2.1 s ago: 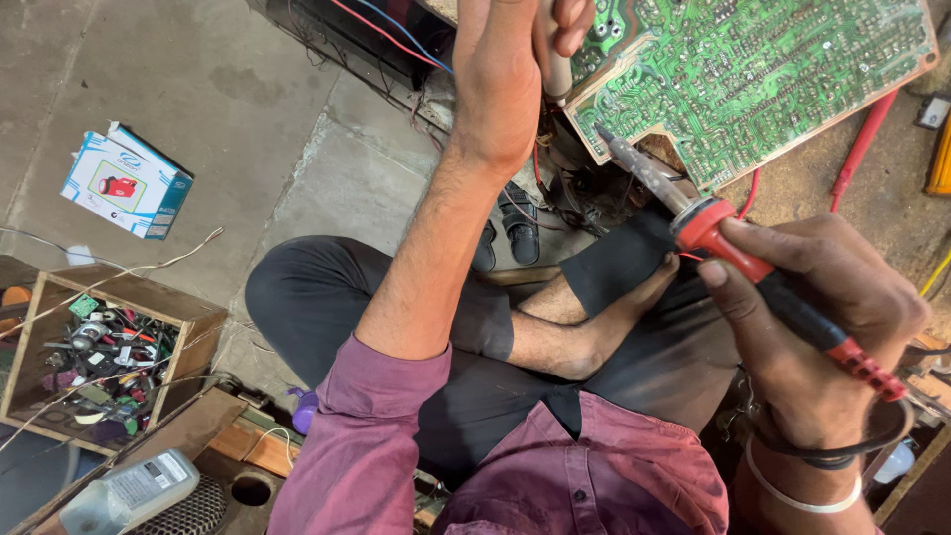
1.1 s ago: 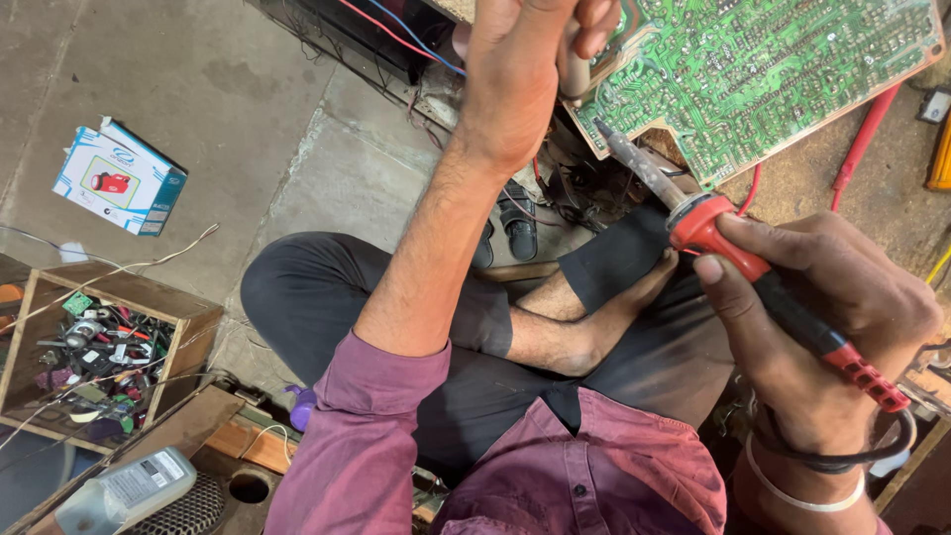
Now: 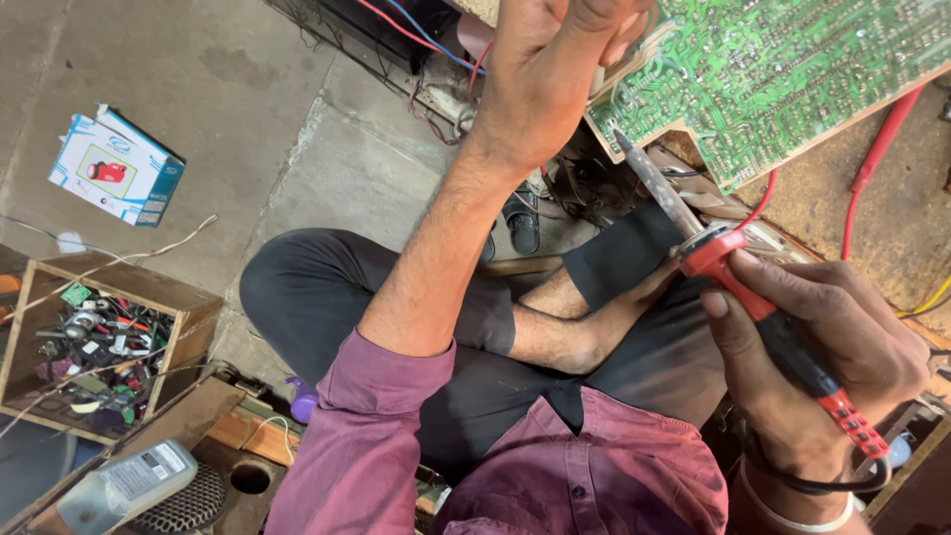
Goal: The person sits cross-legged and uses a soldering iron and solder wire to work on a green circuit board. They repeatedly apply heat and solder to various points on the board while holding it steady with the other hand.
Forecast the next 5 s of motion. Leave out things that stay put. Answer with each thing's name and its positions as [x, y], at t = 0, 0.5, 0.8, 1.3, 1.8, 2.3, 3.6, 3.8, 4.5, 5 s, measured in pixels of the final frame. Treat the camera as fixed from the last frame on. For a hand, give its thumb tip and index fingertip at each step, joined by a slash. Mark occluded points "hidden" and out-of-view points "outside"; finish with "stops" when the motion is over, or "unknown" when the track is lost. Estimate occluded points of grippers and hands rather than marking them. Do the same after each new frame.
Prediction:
red and black soldering iron: [739, 285] [709, 281] [707, 279] [709, 278] [704, 274] stops
blue and silver desoldering pump: [598, 39] [590, 71] [599, 74] [600, 57] [601, 35] [570, 27] [571, 37] [571, 38] [538, 52] [563, 30]
left hand: outside/[608, 44] outside/[600, 49] outside/[615, 38] outside/[636, 69] [563, 11]/[600, 89] outside/[557, 50] outside/[627, 52] outside/[575, 29] outside/[488, 45] outside/[543, 49]
right hand: [714, 292]/[746, 262] [688, 288]/[719, 258] [679, 290]/[712, 251] [682, 285]/[714, 252] [677, 280]/[710, 249] [681, 285]/[712, 248] [680, 288]/[712, 256] stops

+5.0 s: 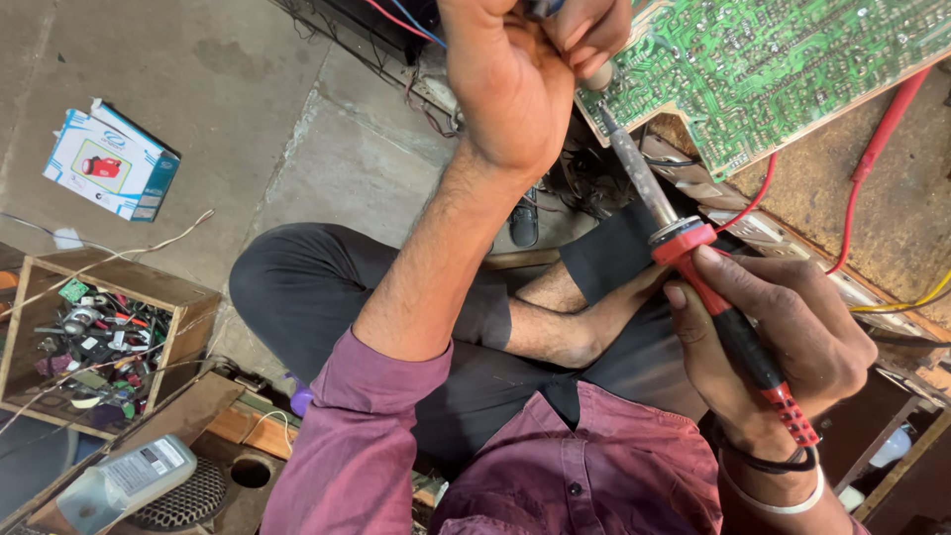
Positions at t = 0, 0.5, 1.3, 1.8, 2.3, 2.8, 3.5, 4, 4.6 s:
red and black soldering iron: [703, 275] [704, 274] [716, 271] [717, 271] [720, 281] [716, 278] [713, 277] [716, 287] [826, 302]
blue and silver desoldering pump: [559, 18] [562, 29] [579, 25] [600, 70] [563, 26] outside [505, 13] outside outside
left hand: outside/[538, 38] outside/[548, 43] outside/[581, 21] outside/[599, 38] outside/[553, 14] outside/[509, 67] outside outside outside
right hand: [677, 288]/[716, 253] [680, 283]/[714, 251] [690, 284]/[724, 241] [690, 282]/[726, 245] [692, 290]/[730, 261] [687, 292]/[722, 253] [685, 299]/[723, 256] [688, 306]/[730, 272] [792, 299]/[841, 288]

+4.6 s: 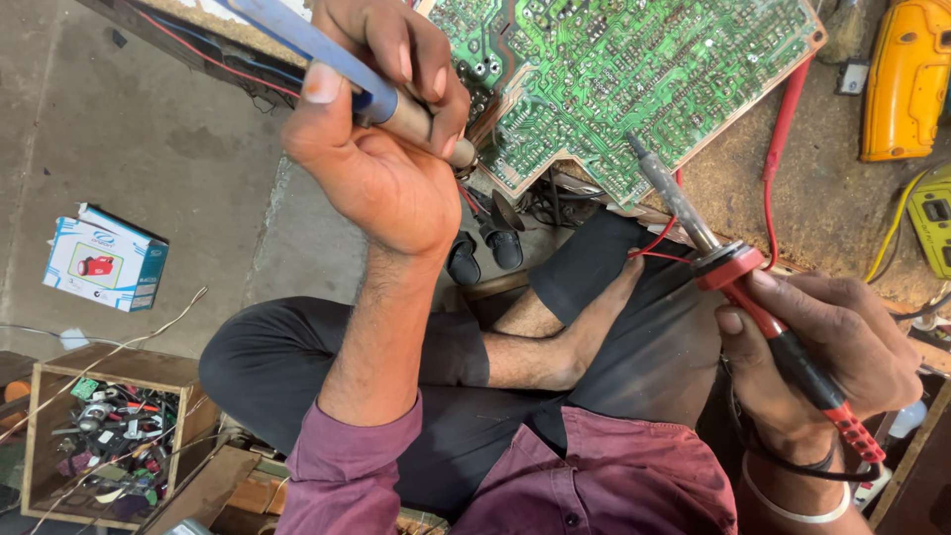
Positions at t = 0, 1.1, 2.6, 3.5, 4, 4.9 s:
red and black soldering iron: [750, 297] [763, 252] [721, 290] [647, 313] [615, 310] [624, 299]
blue and silver desoldering pump: [371, 97] [371, 100] [394, 109] [397, 91] [403, 86] [262, 11]
left hand: [320, 75]/[393, 85] [319, 76]/[398, 90] [351, 78]/[415, 94] [344, 92]/[424, 98] [350, 72]/[431, 99] outside
right hand: [719, 300]/[762, 281] [750, 263]/[760, 235] [692, 298]/[722, 277] [625, 320]/[650, 289] [599, 319]/[614, 290] [600, 308]/[623, 274]

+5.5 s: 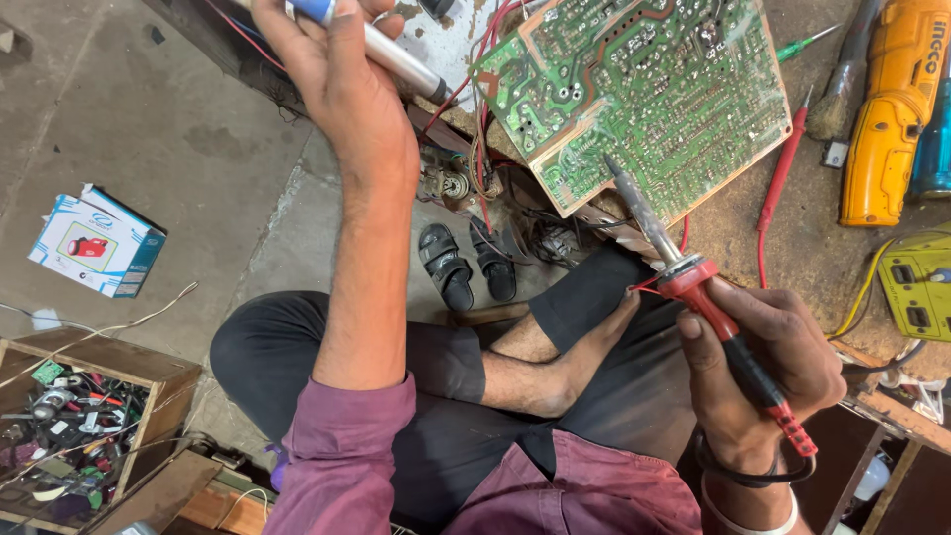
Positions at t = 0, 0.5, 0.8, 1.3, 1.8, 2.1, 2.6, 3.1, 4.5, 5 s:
red and black soldering iron: [707, 306] [716, 313] [732, 313] [729, 306] [698, 309] [699, 311] [678, 311] [690, 304] [664, 315] [654, 312]
blue and silver desoldering pump: [354, 33] [401, 30] [442, 68] [442, 68] [442, 68] [442, 68] [442, 68] [442, 68] hidden hidden
green circuit board: [639, 98] [639, 98] [639, 98] [633, 98] [641, 115] [643, 119] [640, 117] [633, 119] [639, 125] [639, 125]
left hand: [324, 0]/outside [448, 11]/outside [446, 60]/[426, 23] [521, 176]/[488, 115] [550, 199]/[562, 160] [546, 196]/[555, 160] stops
right hand: [686, 311]/[724, 283] [692, 314]/[728, 291] [703, 316]/[743, 293] [705, 311]/[742, 291] [676, 323]/[712, 298] [673, 318]/[710, 297] [659, 320]/[686, 296] [664, 307]/[696, 283] [645, 318]/[672, 290] [632, 314]/[660, 287]

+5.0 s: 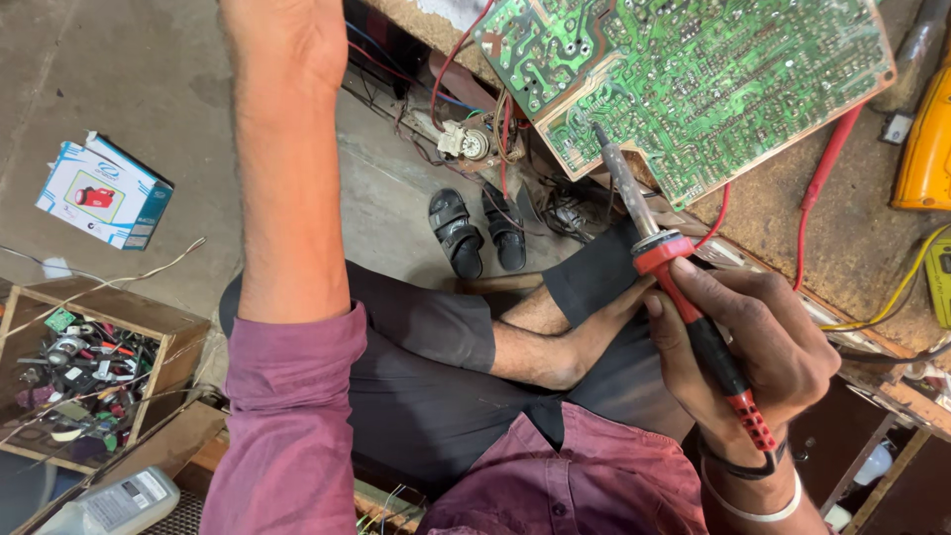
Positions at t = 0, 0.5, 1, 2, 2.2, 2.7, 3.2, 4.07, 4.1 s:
blue and silver desoldering pump: hidden [497, 55] [582, 72] [503, 52] [532, 70] [509, 33] [536, 27] [554, 46] [556, 48]

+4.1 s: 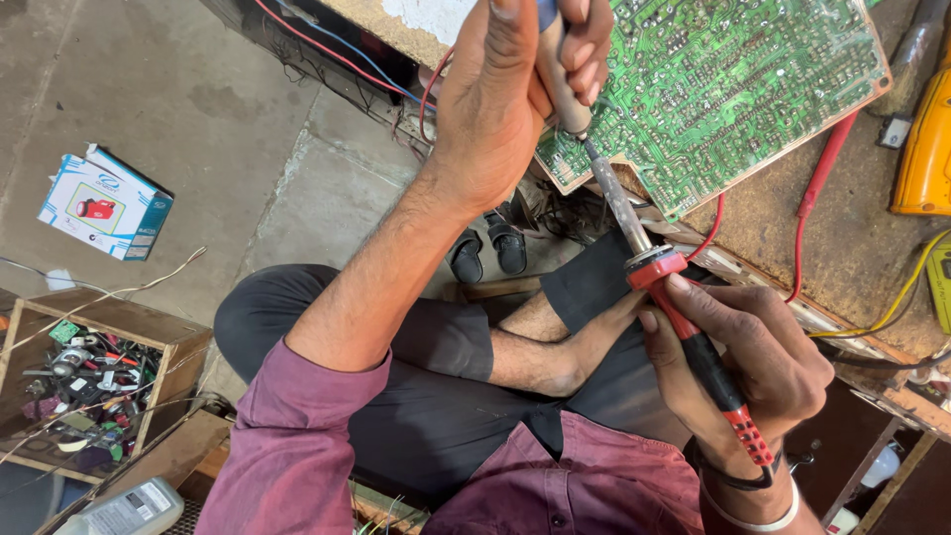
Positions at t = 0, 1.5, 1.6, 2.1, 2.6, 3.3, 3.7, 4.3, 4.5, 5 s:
red and black soldering iron: [675, 300] [677, 303] [673, 303] [700, 314] [689, 310] [682, 306] [667, 310] [667, 311] [673, 309] [689, 315]
blue and silver desoldering pump: [551, 56] [571, 84] [576, 96] [578, 62] [432, 55] [511, 67] [555, 77] [575, 108] [572, 58] [472, 32]
left hand: [524, 21]/[586, 47] [547, 20]/[576, 68] [558, 32]/[578, 77] [589, 81]/[616, 84] [265, 103]/[500, 102] [474, 23]/[510, 92] [507, 32]/[564, 77] [581, 59]/[609, 90] [594, 78]/[614, 95] [384, 30]/[507, 34]
right hand: [652, 308]/[684, 273] [657, 308]/[682, 279] [652, 308]/[678, 278] [678, 307]/[711, 288] [665, 314]/[698, 290] [659, 308]/[692, 287] [642, 312]/[668, 282] [644, 307]/[669, 275] [651, 307]/[679, 278] [659, 316]/[694, 286]

